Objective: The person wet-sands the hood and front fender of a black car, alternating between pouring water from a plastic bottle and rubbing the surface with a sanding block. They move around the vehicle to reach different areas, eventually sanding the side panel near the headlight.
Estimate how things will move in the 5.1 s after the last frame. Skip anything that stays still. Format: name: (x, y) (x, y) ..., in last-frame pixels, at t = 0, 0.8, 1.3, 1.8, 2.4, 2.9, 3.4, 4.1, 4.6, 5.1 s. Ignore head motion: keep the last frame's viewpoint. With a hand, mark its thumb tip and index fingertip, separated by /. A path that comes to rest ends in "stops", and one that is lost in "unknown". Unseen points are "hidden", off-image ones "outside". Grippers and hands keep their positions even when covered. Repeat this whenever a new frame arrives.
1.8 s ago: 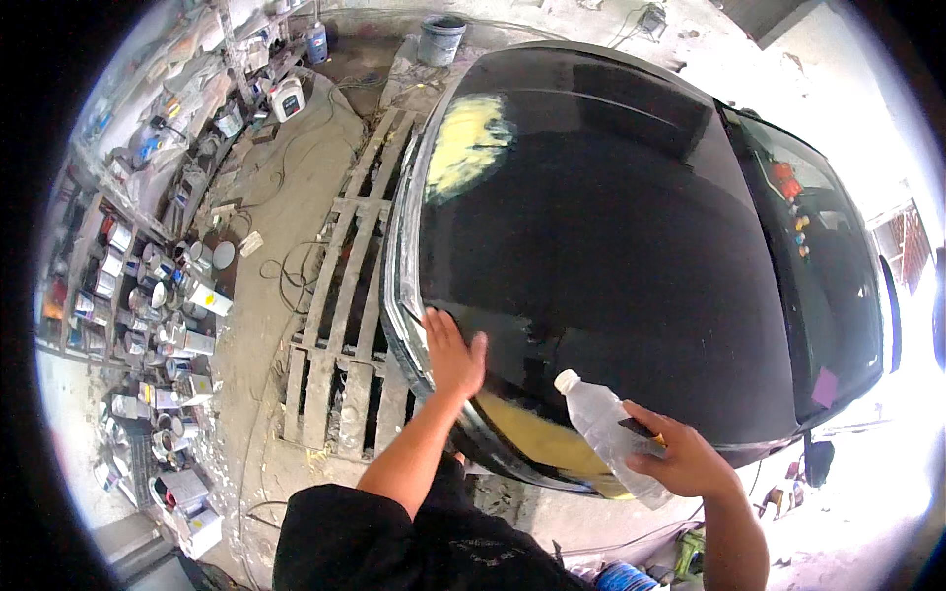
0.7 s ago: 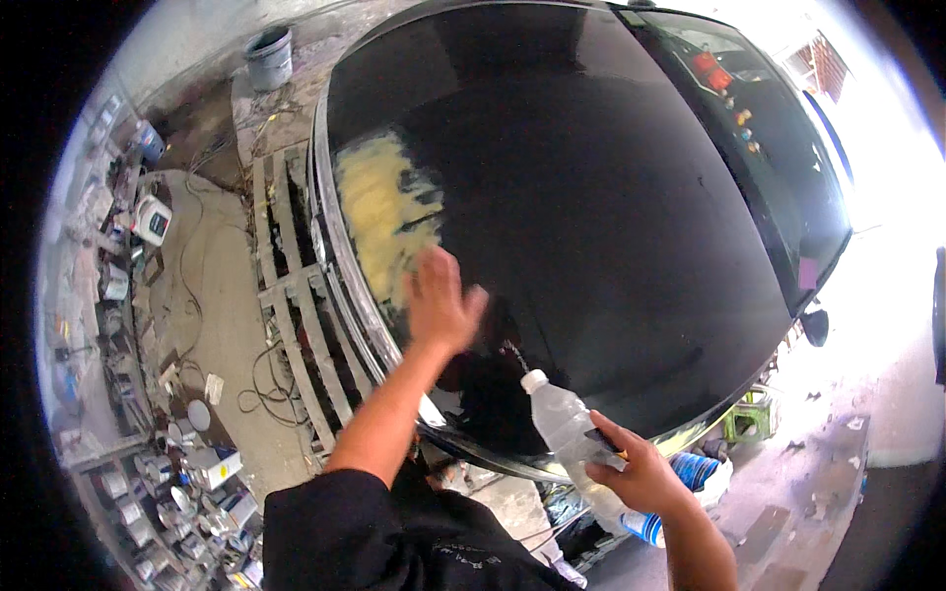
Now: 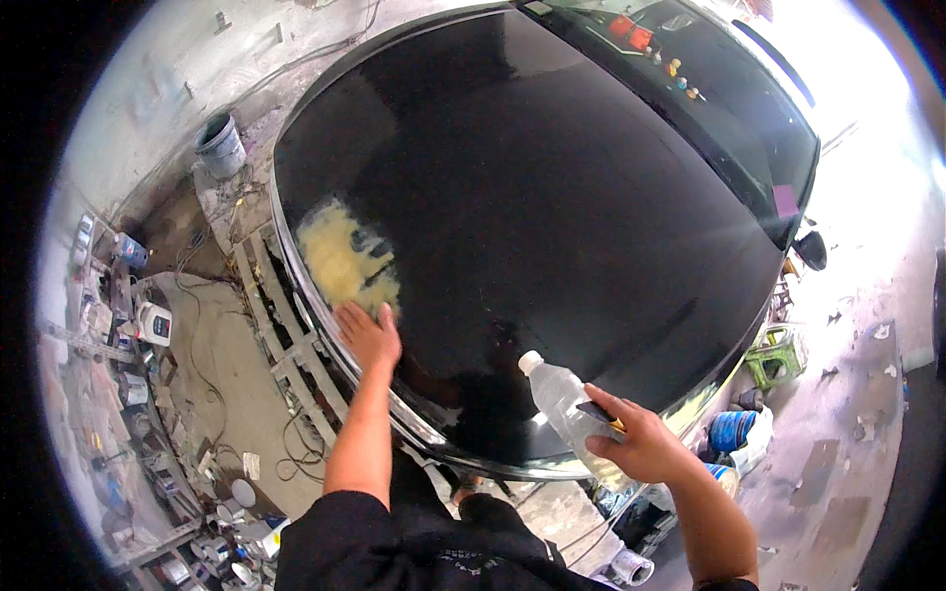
clear plastic water bottle with folded sandpaper: (576, 418) (438, 359) (370, 328) (380, 231) (475, 175) (535, 132) (554, 116) (511, 161) (435, 189) (360, 210)
left hand: (394, 308)/(354, 297) (369, 253)/(345, 222) (380, 218)/(371, 179) (498, 200)/(519, 166) (483, 102)/(480, 82) (605, 156)/(622, 138) (577, 64)/(569, 51) (589, 147)/(617, 140) (582, 174)/(607, 157) (516, 102)/(524, 83)
right hand: (590, 443)/(591, 385) (439, 386)/(473, 333) (363, 351)/(405, 309) (360, 243)/(418, 230) (464, 181)/(511, 162) (529, 136)/(562, 126) (545, 126)/(574, 111) (489, 176)/(533, 161) (398, 209)/(454, 191) (319, 235)/(376, 213)

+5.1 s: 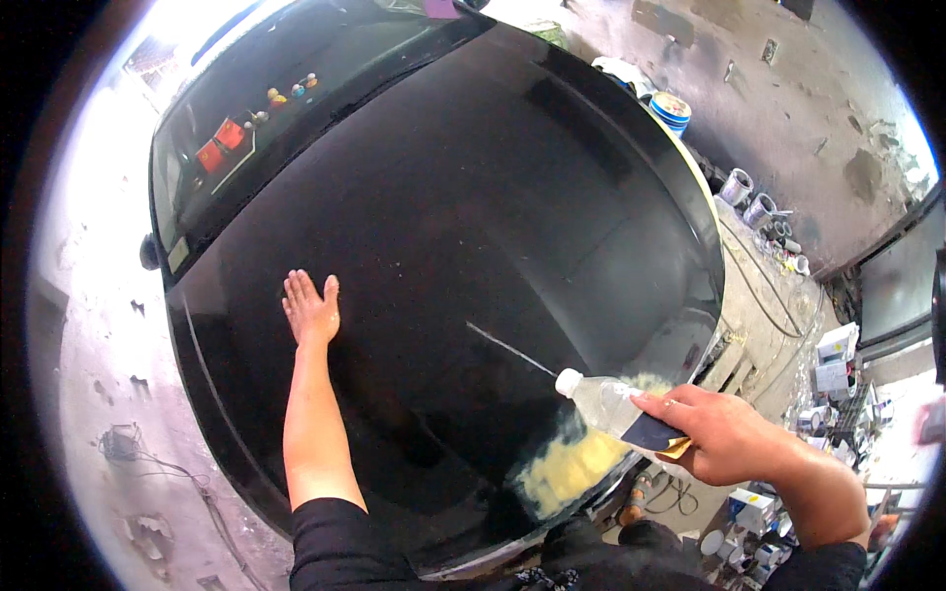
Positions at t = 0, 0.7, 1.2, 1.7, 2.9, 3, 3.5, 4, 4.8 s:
clear plastic water bottle with folded sandpaper: (628, 418) (664, 462) (713, 460) (727, 470) (697, 520) (679, 535) outside outside outside
left hand: (339, 276)/(306, 267) (594, 358)/(581, 309) (660, 313)/(649, 271) (637, 400)/(637, 355) (644, 423)/(638, 389) (624, 445)/(616, 415) (436, 543)/(396, 536) (475, 525)/(435, 516) (332, 476)/(292, 460)
right hand: (672, 450)/(637, 395) (675, 486)/(673, 436) (717, 477)/(714, 435) (732, 487)/(727, 448) (710, 531)/(701, 491) (693, 548)/(686, 508) outside/(560, 584) outside/(584, 577) outside/(491, 582)

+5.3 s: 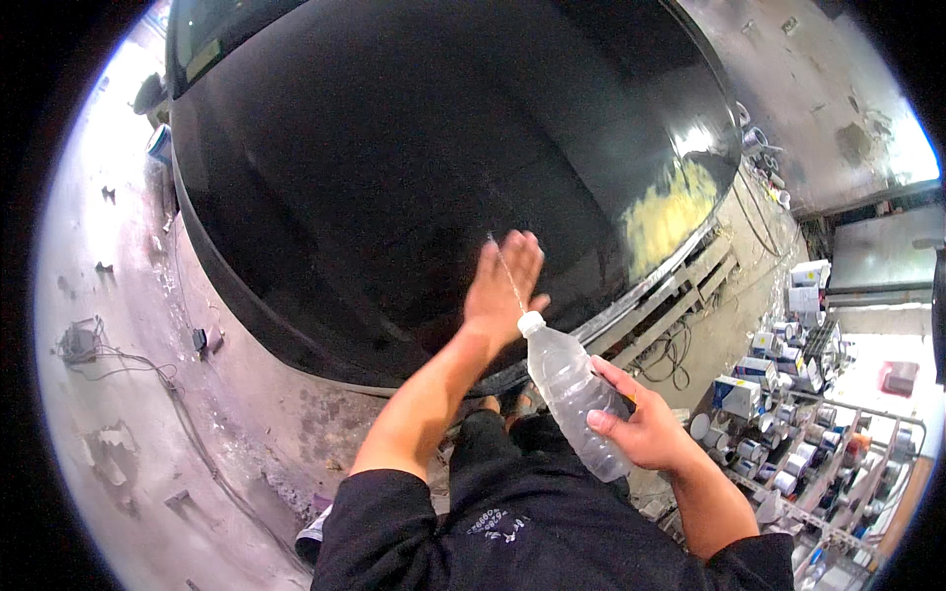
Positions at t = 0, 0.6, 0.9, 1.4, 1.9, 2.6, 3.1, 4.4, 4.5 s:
clear plastic water bottle with folded sandpaper: (576, 397) (532, 403) (540, 427) (473, 483) (397, 509) (257, 320) (222, 147) (290, 87) (287, 88)
left hand: (539, 299)/(530, 250) (453, 131)/(429, 95) (598, 249)/(607, 200) (514, 363)/(546, 337) (401, 236)/(377, 186) (343, 111)/(339, 72) (278, 40)/(263, 33) (422, 26)/(441, 5) (413, 31)/(435, 9)
right hand: (589, 418)/(592, 361) (541, 429)/(557, 372) (536, 450)/(564, 410) (470, 499)/(501, 469) (397, 525)/(428, 491) (249, 340)/(286, 291) (215, 156)/(250, 118) (280, 96)/(320, 70) (278, 97)/(318, 70)

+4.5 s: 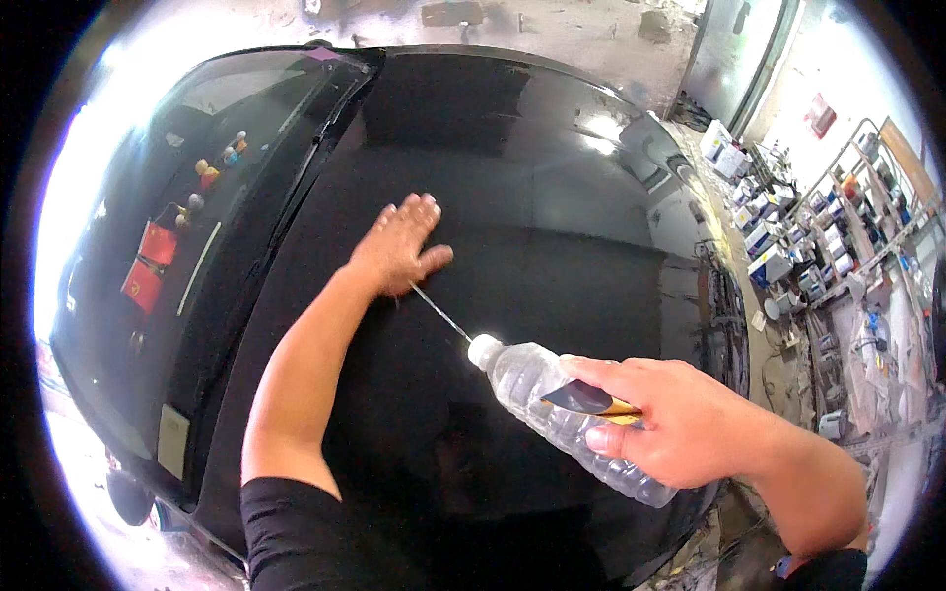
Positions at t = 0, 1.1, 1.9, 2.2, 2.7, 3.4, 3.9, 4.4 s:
clear plastic water bottle with folded sandpaper: (568, 417) (708, 511) (746, 533) (722, 565) outside outside outside outside
left hand: (445, 245)/(430, 204) (400, 278)/(355, 255) (715, 370)/(709, 326) (568, 394)/(537, 342) (406, 337)/(363, 325) (405, 478)/(349, 449) (617, 495)/(583, 462) (288, 403)/(243, 396)
right hand: (599, 433)/(576, 364) (721, 528)/(712, 476) (752, 553)/(759, 511) (726, 582)/(721, 543) outside/(689, 568) outside/(654, 590) outside/(667, 587) outside

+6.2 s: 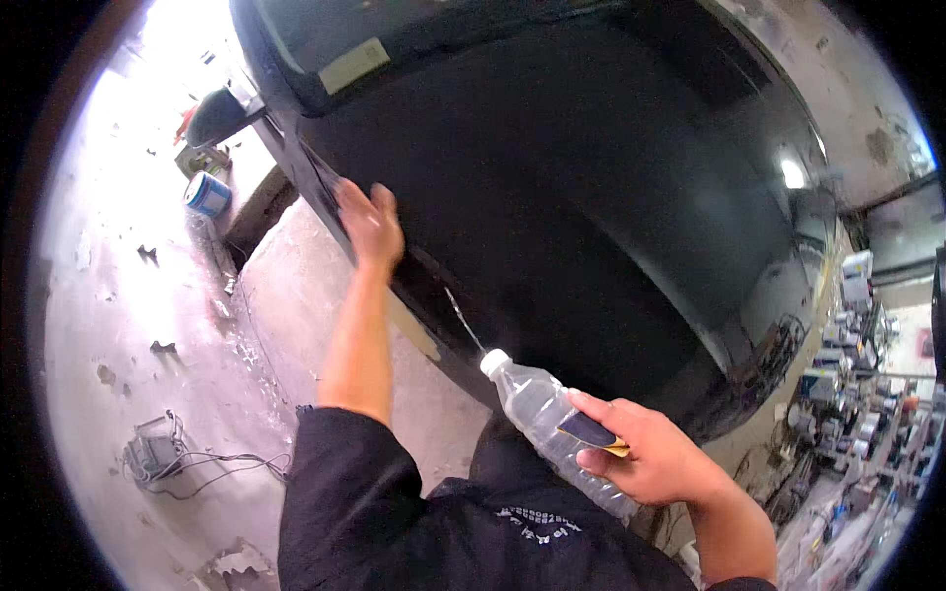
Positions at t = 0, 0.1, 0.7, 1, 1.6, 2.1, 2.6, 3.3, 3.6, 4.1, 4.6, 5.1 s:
clear plastic water bottle with folded sandpaper: (559, 431) (558, 448) (623, 544) (623, 561) (629, 552) (623, 555) (611, 540) (639, 542) (656, 540) (664, 525) (691, 554) (715, 533)
left hand: (419, 219)/(373, 206) (388, 200)/(347, 191) (617, 414)/(594, 375) (608, 447)/(630, 415) (600, 446)/(638, 431) (681, 448)/(707, 439) (541, 384)/(575, 352) (691, 426)/(714, 388) (666, 414)/(690, 379) (674, 363)/(684, 312) (724, 425)/(746, 404) (688, 348)/(694, 303)
right hand: (581, 468)/(574, 401) (581, 476)/(574, 412) (628, 559)/(642, 518) (624, 574)/(638, 536) (624, 564)/(649, 535) (615, 566)/(642, 543) (607, 549)/(633, 515) (634, 557)/(663, 527) (648, 553)/(674, 519) (660, 538)/(685, 502) (689, 565)/(704, 537) (714, 543)/(727, 512)

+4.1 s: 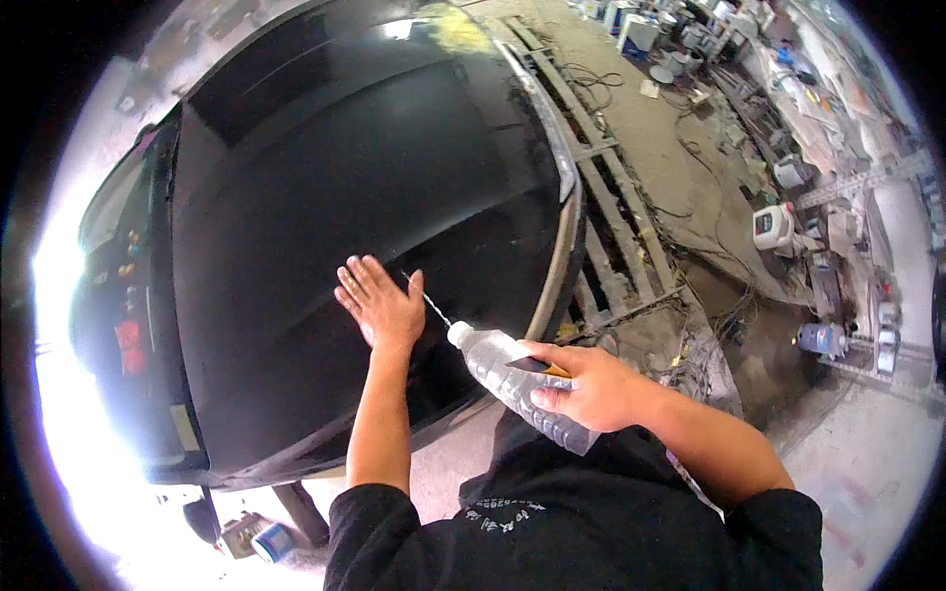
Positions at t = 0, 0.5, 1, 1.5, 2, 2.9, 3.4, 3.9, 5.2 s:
clear plastic water bottle with folded sandpaper: (523, 386) (650, 324) (631, 286) (626, 202) (630, 154) (615, 74) (597, 61) (611, 60) (652, 47)
left hand: (415, 274)/(366, 255) (552, 197)/(538, 162) (411, 250)/(367, 237) (551, 165)/(529, 134) (475, 128)/(432, 115) (497, 77)/(469, 61) (515, 92)/(500, 75) (532, 121)/(515, 98) (557, 243)/(559, 259)
right hand: (538, 397)/(518, 345) (661, 335)/(645, 291) (644, 292)/(617, 255) (640, 212)/(615, 181) (646, 158)/(614, 138) (632, 76)/(605, 67) (610, 61)/(586, 56) (626, 59)/(598, 55) (667, 47)/(638, 29)

